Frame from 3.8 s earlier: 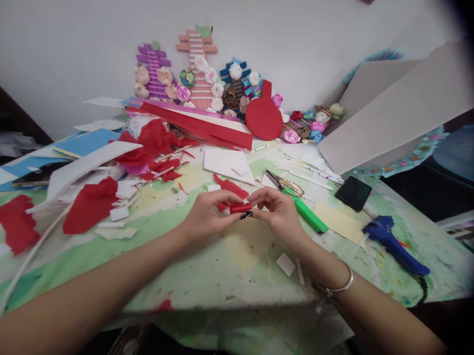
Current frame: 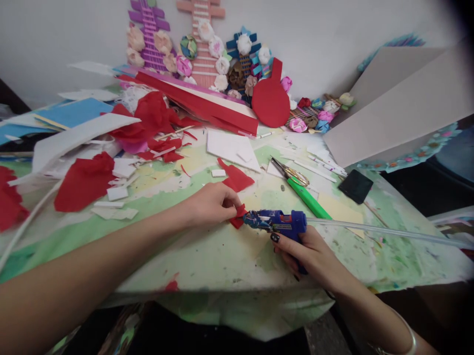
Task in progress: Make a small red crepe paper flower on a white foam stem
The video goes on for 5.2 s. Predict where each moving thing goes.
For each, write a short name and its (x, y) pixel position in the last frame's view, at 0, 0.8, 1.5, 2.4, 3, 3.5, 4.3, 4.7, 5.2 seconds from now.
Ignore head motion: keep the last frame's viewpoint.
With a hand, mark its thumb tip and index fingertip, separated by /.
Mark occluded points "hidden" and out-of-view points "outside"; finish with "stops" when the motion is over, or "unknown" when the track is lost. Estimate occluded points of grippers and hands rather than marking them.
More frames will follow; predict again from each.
small red crepe paper piece with foam core: (238, 217) (240, 217) (239, 218) (240, 218) (240, 218) (243, 218) (238, 206) (258, 199) (258, 208)
blue hot glue gun: (281, 225) (289, 218) (286, 228) (293, 226) (301, 236) (404, 226) (398, 235) (417, 237) (417, 237)
left hand: (231, 212)/(240, 216) (232, 212)/(240, 215) (233, 212)/(242, 214) (232, 213)/(241, 216) (235, 213)/(242, 215) (254, 230)/(241, 215) (245, 211)/(242, 209) (263, 205)/(260, 201) (262, 203)/(263, 201)
right hand: (273, 235)/(288, 260) (279, 230)/(292, 253) (276, 239)/(292, 265) (281, 235)/(297, 260) (288, 250)/(290, 263) (382, 233)/(394, 245) (385, 231)/(406, 226) (282, 212)/(279, 204) (272, 207)/(268, 200)

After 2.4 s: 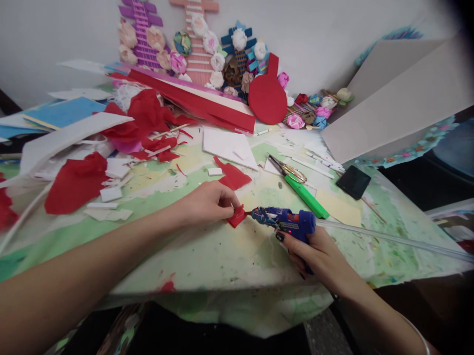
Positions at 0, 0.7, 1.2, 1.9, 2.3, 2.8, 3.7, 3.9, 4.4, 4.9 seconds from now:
small red crepe paper piece with foam core: (237, 216) (237, 217) (241, 216) (235, 204) (254, 196) (255, 206) (253, 211) (252, 210) (250, 214) (253, 211)
blue hot glue gun: (290, 223) (299, 233) (401, 221) (396, 229) (413, 232) stops
left hand: (229, 211)/(238, 214) (232, 212)/(239, 213) (252, 228)/(238, 214) (242, 209)/(239, 208) (259, 203)/(257, 198) (258, 200)/(260, 199) (256, 205)/(250, 208) (257, 207)/(249, 210) (258, 209)/(249, 211) (248, 208)/(251, 214)
right hand: (279, 233)/(295, 257) (286, 248)/(288, 260) (380, 228)/(392, 240) (382, 226)/(404, 221) (279, 209)/(276, 201) (269, 204)/(265, 197) (258, 213)/(260, 202) (254, 220)/(257, 202) (256, 214)/(256, 209) (255, 213)/(259, 205)

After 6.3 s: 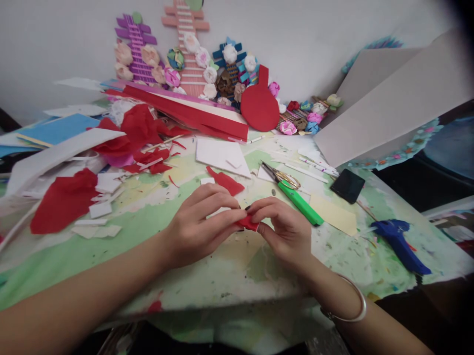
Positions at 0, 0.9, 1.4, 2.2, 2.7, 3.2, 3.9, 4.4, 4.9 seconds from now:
small red crepe paper piece with foam core: (247, 223) (243, 218) (245, 218) (241, 209) (241, 212) (241, 213) (241, 209) (236, 206) (234, 201)
left hand: (239, 223)/(247, 221) (243, 218)/(245, 214) (243, 222)/(246, 223) (239, 211)/(240, 210) (240, 211)/(241, 208) (242, 209)/(243, 210) (241, 211)/(242, 206) (242, 212)/(240, 213) (244, 206)/(239, 212)
right hand: (256, 222)/(252, 226) (252, 223)/(255, 221) (249, 219)/(246, 217) (256, 208)/(250, 208) (256, 211)/(252, 211) (266, 205)/(265, 213) (243, 216)/(241, 216) (242, 219)/(238, 217) (240, 223)/(243, 226)

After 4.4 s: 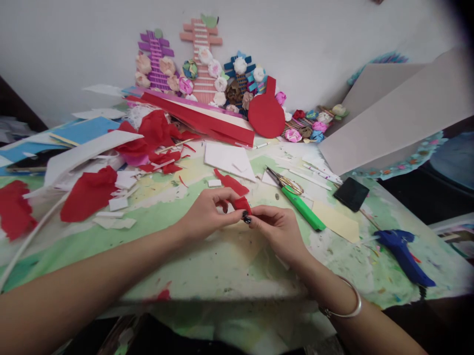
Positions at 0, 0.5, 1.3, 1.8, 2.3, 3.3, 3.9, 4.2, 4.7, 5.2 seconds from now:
small red crepe paper piece with foam core: (242, 206) (241, 201) (238, 199) (235, 196) stops
gold-handled scissors: (286, 182) (286, 182) (285, 181) (282, 181) (284, 181) (258, 199) stops
left hand: (247, 212)/(245, 213) (250, 205)/(245, 212) (244, 207)/(240, 201) (240, 196)/(237, 196) (241, 197)/(240, 197) (237, 191)/(241, 188) stops
right hand: (247, 219)/(243, 217) (245, 222)/(247, 226) (298, 185)/(293, 180) (284, 185)/(286, 183) (283, 182)/(288, 177) (245, 215)/(259, 210) (245, 216)/(254, 207) (245, 215)/(256, 208) (245, 216)/(258, 212) (246, 216)/(264, 214)

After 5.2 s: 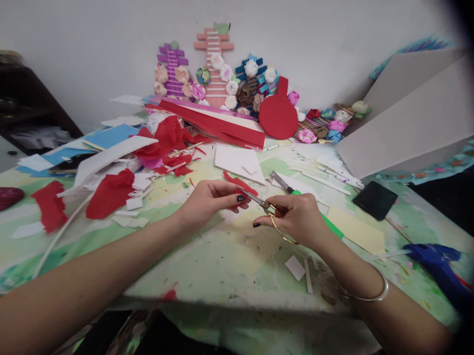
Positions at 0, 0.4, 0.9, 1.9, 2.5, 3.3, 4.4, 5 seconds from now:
small red crepe paper piece with foam core: (241, 200) (241, 198) (242, 203) (243, 202) (235, 189) (236, 192) stops
left hand: (245, 198)/(250, 194) (245, 197)/(248, 195) (247, 202)/(252, 198) (246, 200)/(251, 197) (242, 192)/(241, 184) (243, 197)/(243, 189) stops
right hand: (253, 221)/(273, 219) (256, 214)/(270, 209) (252, 219)/(263, 214) (251, 220)/(267, 218) (249, 215)/(268, 212) (248, 218)/(262, 215) (246, 222)/(265, 219) (247, 224)/(268, 222)

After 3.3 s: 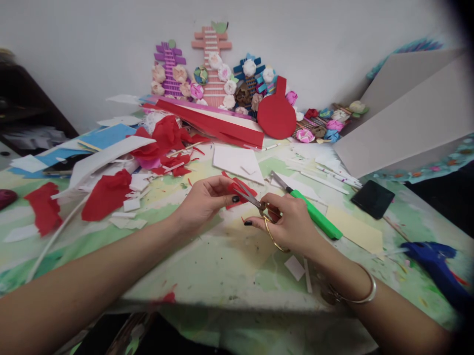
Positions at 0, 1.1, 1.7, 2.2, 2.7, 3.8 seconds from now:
small red crepe paper piece with foam core: (235, 192) (233, 194) (233, 193) (233, 191) (234, 191) (241, 200)
left hand: (242, 197)/(242, 189) (242, 197)/(240, 189) (242, 198)/(240, 189) (241, 196)/(239, 185) (241, 196)/(237, 185) (247, 206)/(246, 194)
right hand: (247, 218)/(262, 215) (245, 223)/(264, 219) (246, 224)/(267, 222) (248, 224)/(266, 221) (247, 223)/(269, 223) (245, 222)/(269, 226)

